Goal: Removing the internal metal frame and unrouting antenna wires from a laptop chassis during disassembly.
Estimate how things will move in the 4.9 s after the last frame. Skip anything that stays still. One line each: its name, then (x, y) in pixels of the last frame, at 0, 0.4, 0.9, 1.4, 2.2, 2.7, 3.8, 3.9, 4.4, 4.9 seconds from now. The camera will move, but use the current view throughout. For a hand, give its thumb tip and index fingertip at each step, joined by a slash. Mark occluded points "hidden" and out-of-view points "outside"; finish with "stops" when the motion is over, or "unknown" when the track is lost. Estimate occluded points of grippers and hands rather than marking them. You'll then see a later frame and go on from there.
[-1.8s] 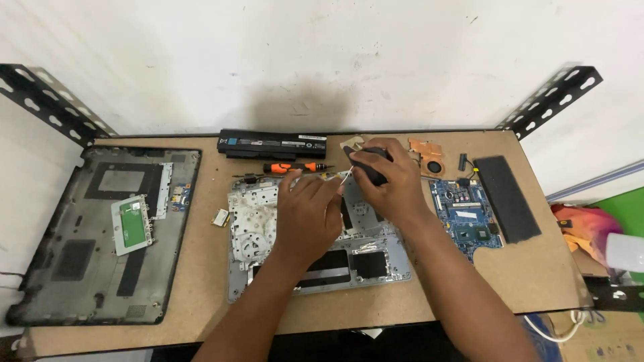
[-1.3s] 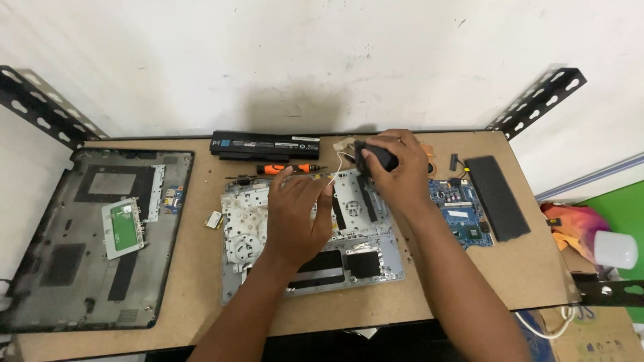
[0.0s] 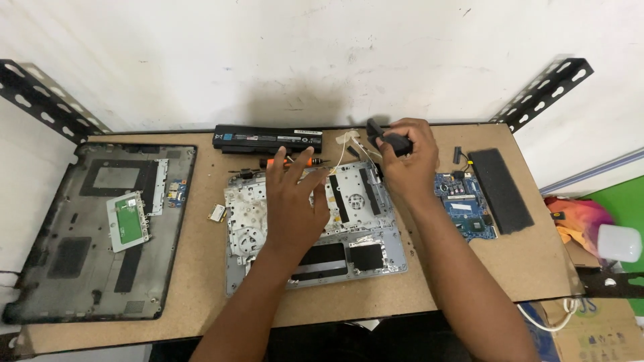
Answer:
black electric screwdriver: (388, 139) (387, 145) (380, 146) (344, 177) (340, 182) (339, 180) (342, 178) (344, 177) (345, 175) (348, 172)
white antenna wire: (337, 166) (339, 166) (340, 168) (330, 185) hidden hidden (331, 184) (333, 182) (332, 176) (335, 175)
right hand: (385, 141)/(388, 138) (378, 144)/(382, 143) (374, 141)/(379, 144) (341, 187)/(337, 186) (332, 203)/(328, 180) (329, 196)/(332, 176) (336, 188)/(329, 164) (336, 183)/(329, 164) (340, 174)/(332, 165) (343, 170)/(331, 163)

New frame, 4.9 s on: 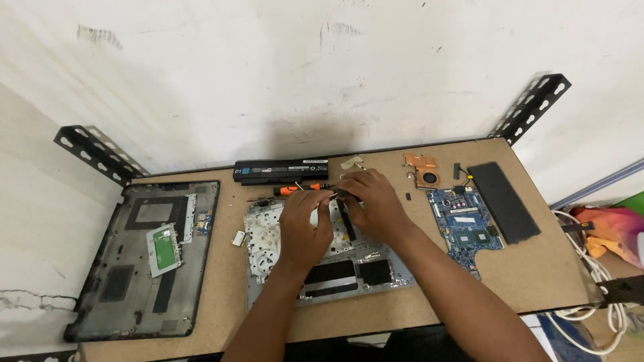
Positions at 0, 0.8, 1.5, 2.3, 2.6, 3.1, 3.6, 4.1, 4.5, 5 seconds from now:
black electric screwdriver: (348, 193) (347, 194) (348, 194) (370, 177) (372, 178) (375, 179) (377, 179) (380, 180) (380, 178) (392, 169)
white antenna wire: (334, 196) (334, 195) (335, 194) (325, 187) (324, 191) (320, 188) (319, 189) (323, 186) (333, 191) (331, 191)
left hand: (324, 197)/(336, 191) (330, 197)/(335, 191) (328, 197)/(331, 192) (314, 191)/(318, 189) (317, 194)/(321, 194) (312, 191)/(316, 191) (314, 192)/(316, 191) (313, 192)/(317, 193) (331, 209)/(326, 197) (336, 215)/(329, 197)
right hand: (344, 192)/(333, 187) (342, 195)/(334, 187) (344, 193)/(337, 188) (368, 177)/(364, 169) (370, 180)/(374, 171) (372, 184)/(378, 184) (375, 184)/(380, 178) (374, 184)/(376, 185) (376, 181)/(377, 181) (390, 175)/(384, 167)

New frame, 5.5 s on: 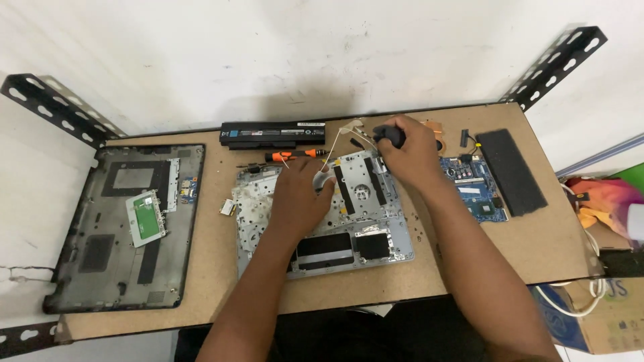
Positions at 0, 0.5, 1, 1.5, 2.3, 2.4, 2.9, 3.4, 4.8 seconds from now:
black electric screwdriver: (389, 136) (384, 134) (378, 144) (379, 147) stops
white antenna wire: (328, 158) (325, 161) (324, 162) (325, 160) (330, 166) (342, 165) stops
left hand: (332, 180)/(327, 170) (329, 174)/(326, 171) (326, 168)/(328, 168) (327, 169)/(327, 168) (336, 189)/(330, 169) (354, 211)/(335, 166) (345, 243)/(339, 166) (345, 240)/(341, 169) (338, 241)/(341, 174)
right hand: (384, 143)/(380, 132) (376, 131)/(374, 132) (370, 140)/(369, 141) (364, 148)/(367, 145) (368, 154)/(377, 153) (369, 154)/(375, 153) (367, 157)/(375, 152) (367, 156)/(376, 153) (368, 155)/(379, 156)

